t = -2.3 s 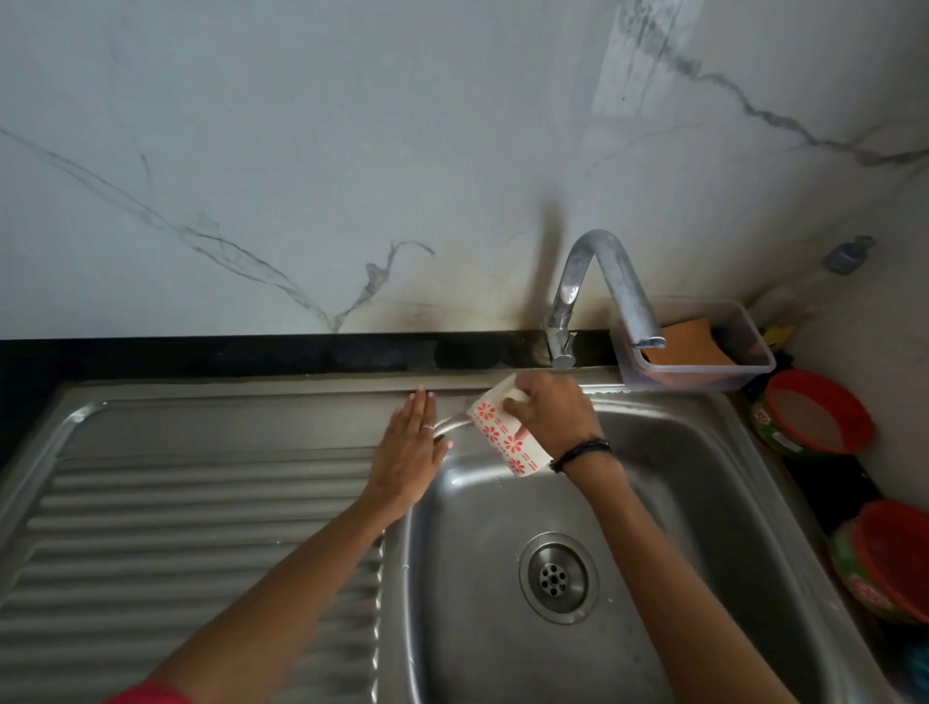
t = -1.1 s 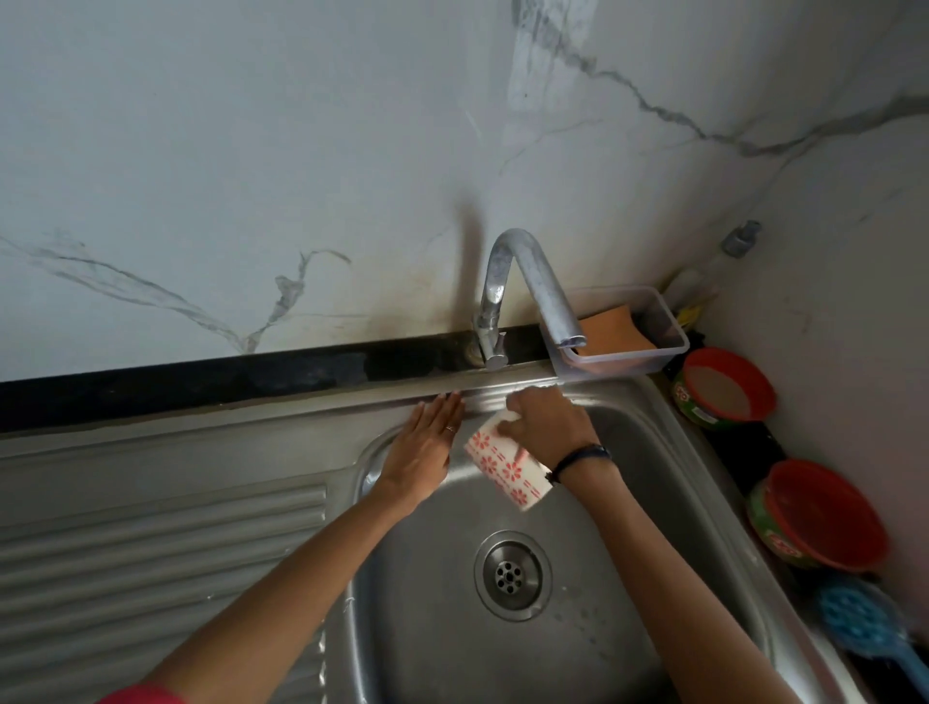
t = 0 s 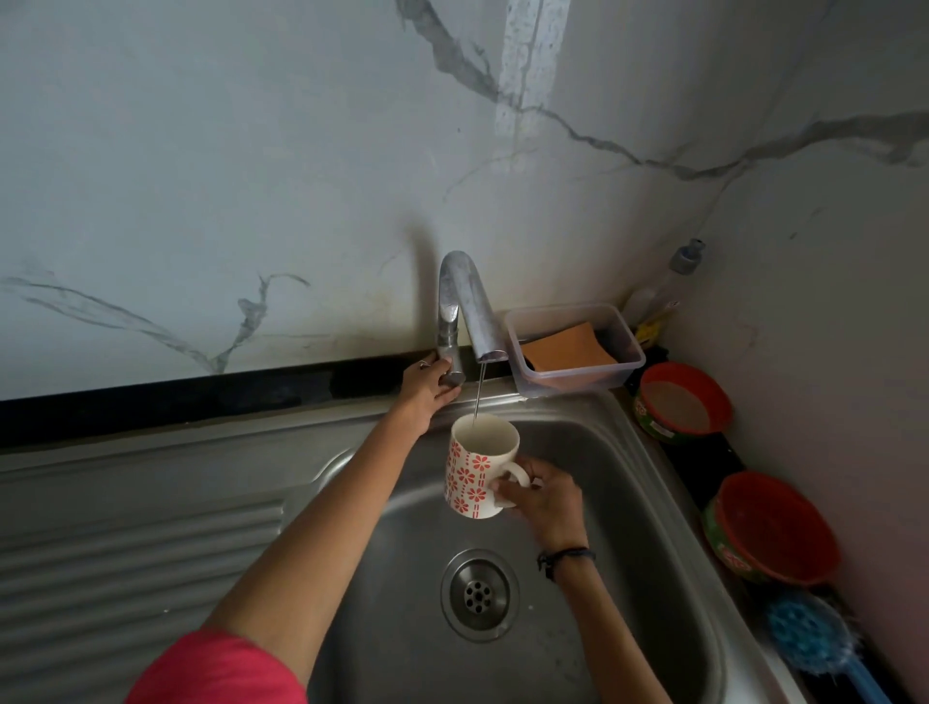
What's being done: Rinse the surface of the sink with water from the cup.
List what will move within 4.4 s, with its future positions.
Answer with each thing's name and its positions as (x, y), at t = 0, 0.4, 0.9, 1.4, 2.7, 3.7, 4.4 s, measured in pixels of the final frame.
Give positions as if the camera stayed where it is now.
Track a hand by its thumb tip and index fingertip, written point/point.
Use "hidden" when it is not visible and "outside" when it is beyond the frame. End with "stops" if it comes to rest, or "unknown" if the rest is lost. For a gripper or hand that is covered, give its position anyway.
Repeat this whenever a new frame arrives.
white mug with red flowers: (480, 466) (473, 461) (476, 467) (473, 468) (477, 448) (464, 449) (465, 455)
left hand: (451, 363)/(449, 357) (451, 364)/(451, 365) (443, 365)/(448, 367) (444, 373)/(444, 376) (442, 391)/(431, 376) (431, 384)/(423, 358) (429, 372)/(425, 357)
right hand: (492, 488)/(499, 478) (483, 487)/(490, 462) (487, 491)/(487, 472) (483, 490)/(489, 467) (487, 469)/(490, 443) (477, 469)/(488, 431) (474, 474)/(485, 440)

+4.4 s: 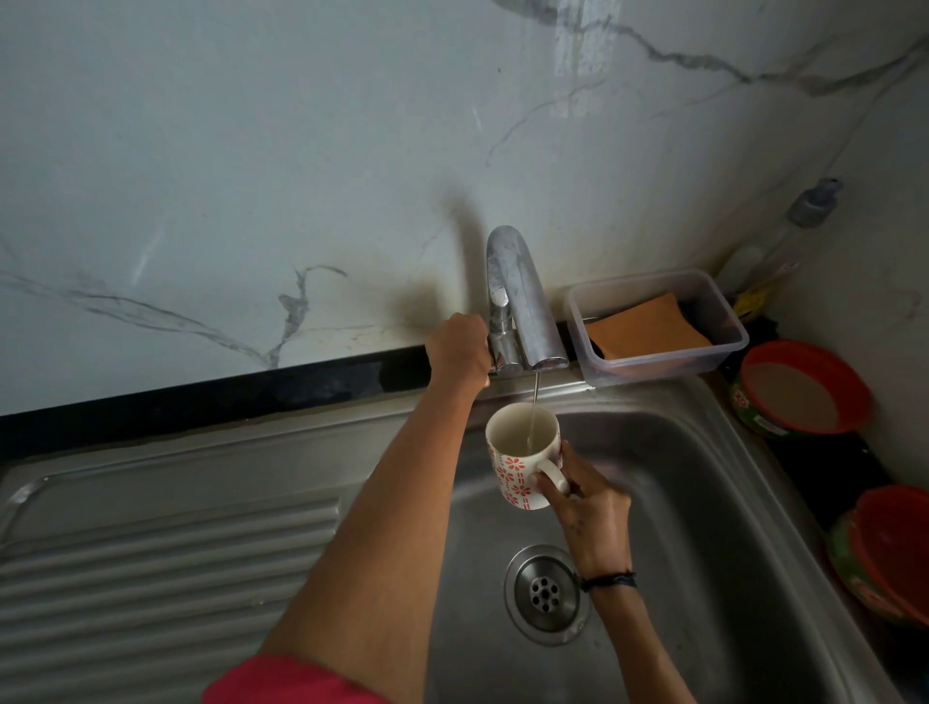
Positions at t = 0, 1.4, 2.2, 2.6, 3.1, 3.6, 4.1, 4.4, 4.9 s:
white mug with red flowers: (524, 456) (541, 459) (558, 475) (625, 517) (646, 541) (586, 434) (561, 460) (622, 429) (638, 499)
clear plastic tub with orange cloth: (655, 327) (655, 327) (655, 327) (655, 327) (663, 314) (670, 303) (672, 301) (675, 295) (658, 324)
chrome faucet handle: (507, 348) (500, 351) (490, 358) (505, 348) stops
left hand: (482, 362)/(477, 346) (481, 370)/(485, 366) (504, 363)/(504, 357) (589, 421)/(586, 354) (616, 351)/(606, 351) (618, 324)/(601, 324) (632, 317)/(602, 326) (630, 311)/(604, 320) (614, 354)/(600, 358)
right hand: (535, 477)/(546, 439) (555, 479)/(561, 445) (569, 495)/(574, 455) (636, 526)/(641, 491) (655, 536)/(653, 511) (615, 405)/(622, 425) (584, 420)/(583, 434) (657, 408)/(664, 431) (663, 484)/(662, 489)

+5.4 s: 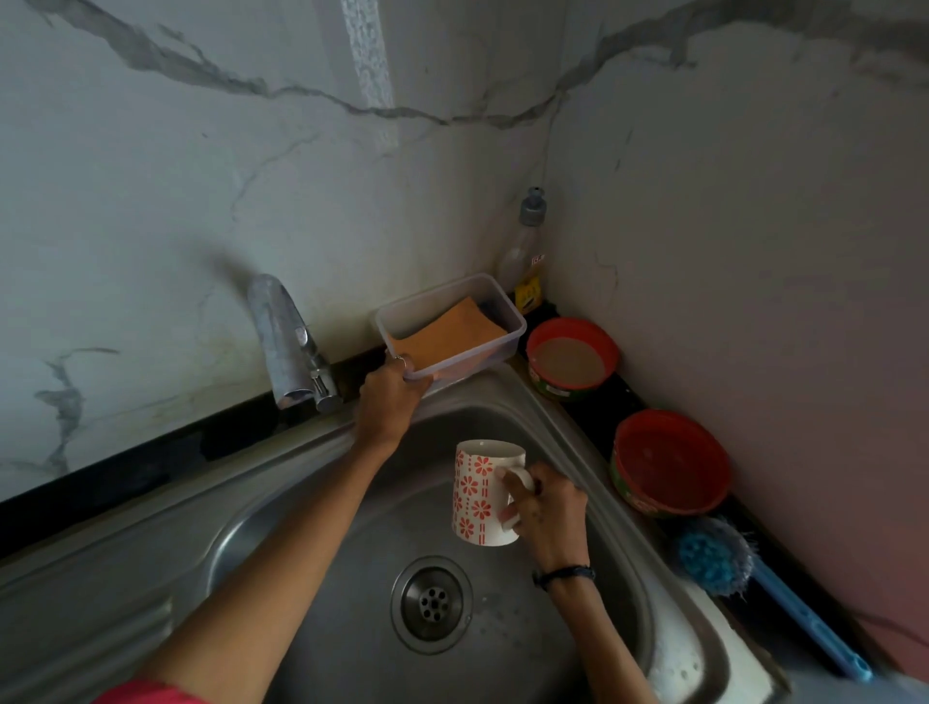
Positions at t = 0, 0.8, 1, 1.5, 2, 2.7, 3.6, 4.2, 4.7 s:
white mug with red flowers: (488, 492) (526, 510) (512, 537) (570, 565) (408, 615) (378, 498) (383, 494) (357, 483) (357, 479)
left hand: (430, 374)/(418, 378) (448, 499)/(453, 460) (448, 570)/(460, 552) outside (360, 633)/(366, 619) (327, 379)/(321, 385) (314, 403)/(311, 401) (318, 407)/(318, 413) (313, 406)/(287, 392)
right hand: (506, 472)/(506, 483) (563, 497)/(557, 524) (533, 513)/(529, 525) (602, 577)/(595, 595) (424, 599)/(427, 596) (396, 511)/(395, 471) (396, 507)/(397, 478) (366, 494)/(369, 473) (374, 489)/(374, 468)

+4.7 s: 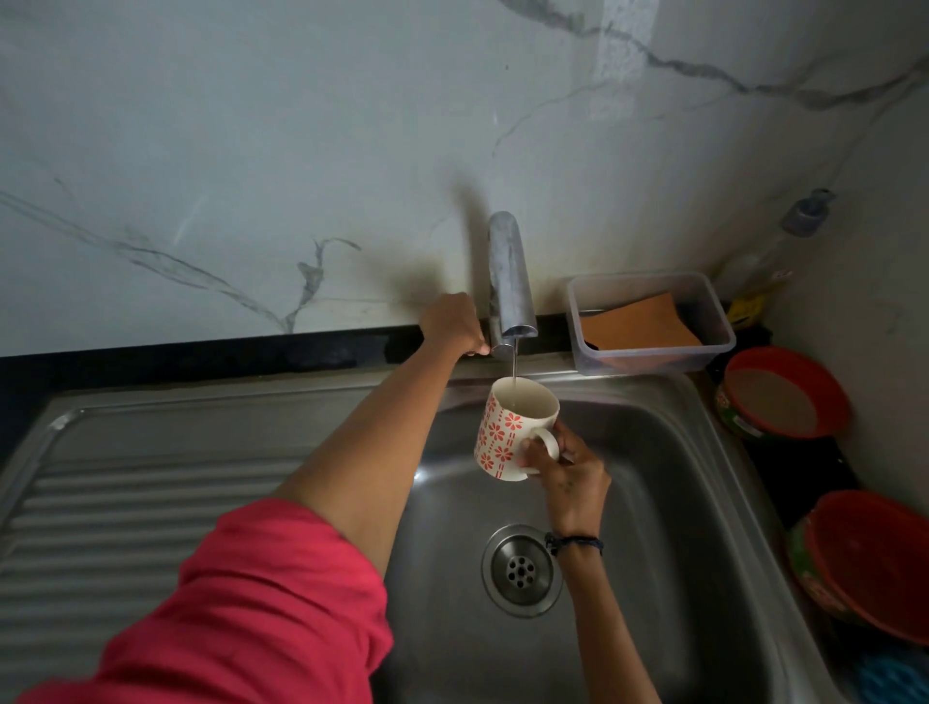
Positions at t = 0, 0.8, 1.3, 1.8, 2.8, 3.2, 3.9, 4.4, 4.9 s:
white mug with red flowers: (514, 428) (504, 436) (502, 443) (502, 451) (503, 463) (504, 460) (507, 455) (513, 458) (519, 433)
right hand: (523, 444)/(535, 425) (511, 456)/(520, 424) (510, 462)/(514, 436) (513, 469)/(514, 455) (517, 474)/(517, 455) (517, 472)/(520, 454) (518, 466)/(522, 454) (526, 471)/(529, 463) (528, 452)/(539, 417)

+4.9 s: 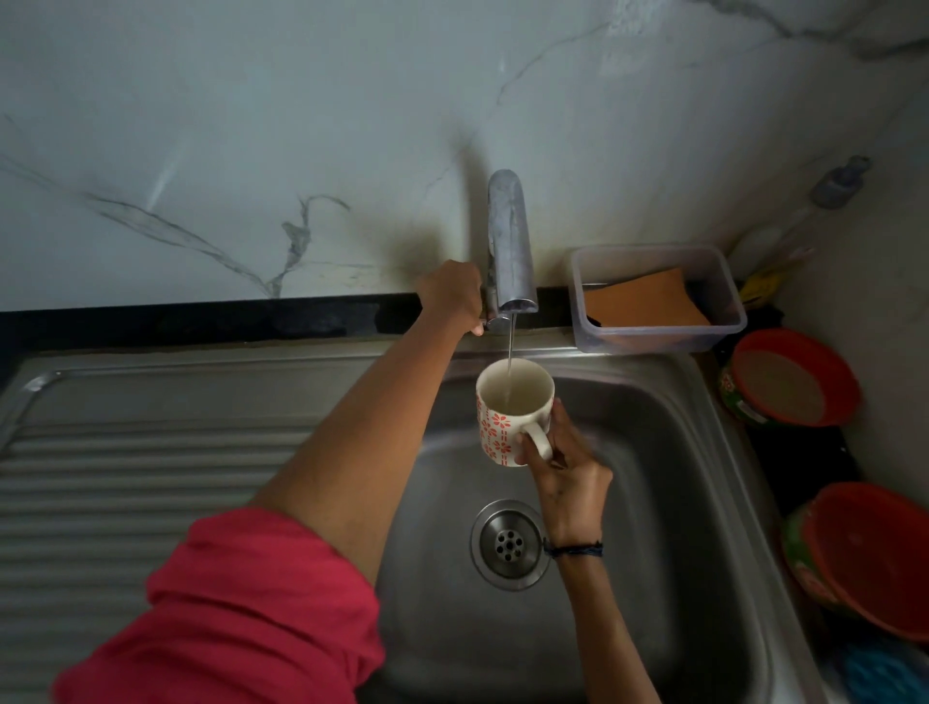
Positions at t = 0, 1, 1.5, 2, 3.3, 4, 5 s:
white mug with red flowers: (514, 412) (554, 462) (699, 643) outside outside outside outside
left hand: (476, 314)/(464, 292) (500, 300)/(487, 295) (587, 570)/(593, 551) outside outside outside outside
right hand: (522, 433)/(535, 396) (576, 470)/(571, 440) (713, 619)/(733, 641) outside outside outside outside

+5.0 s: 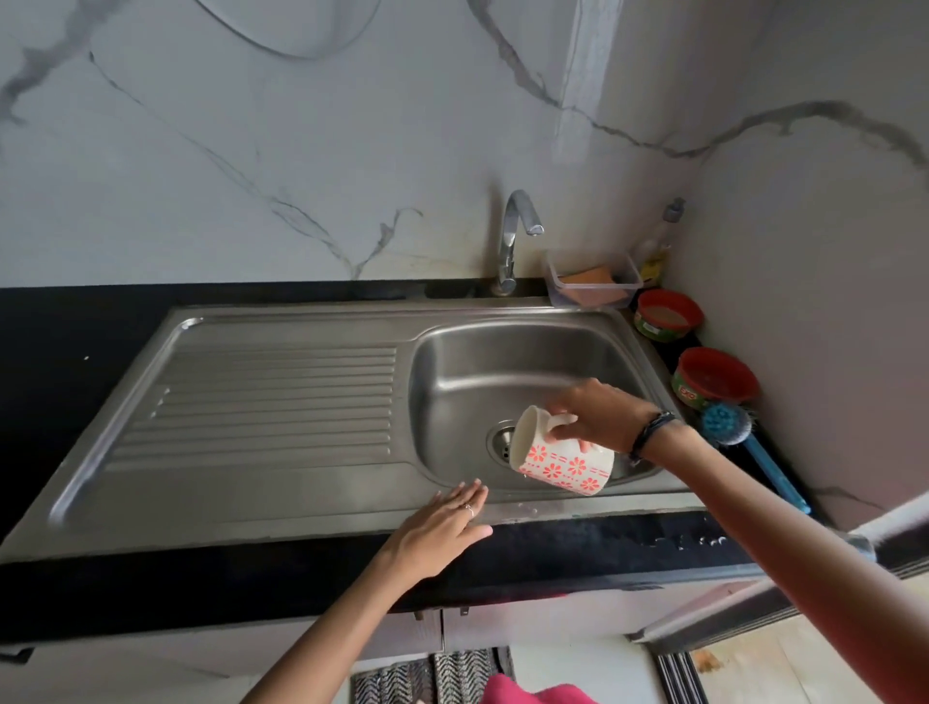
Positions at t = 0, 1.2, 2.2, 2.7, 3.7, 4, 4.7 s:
white mug with red flowers: (560, 451) (560, 461) (534, 345) (513, 321) (507, 342) (510, 337) (513, 333)
left hand: (491, 524)/(486, 479) (464, 489)/(467, 464) (517, 282)/(511, 291) (505, 275)/(506, 279) stops
right hand: (552, 431)/(545, 426) (525, 446)/(505, 434) (550, 342)/(552, 351) (518, 320)/(517, 316) (509, 347)/(521, 337) (513, 348)/(526, 330) (517, 343)/(526, 338)

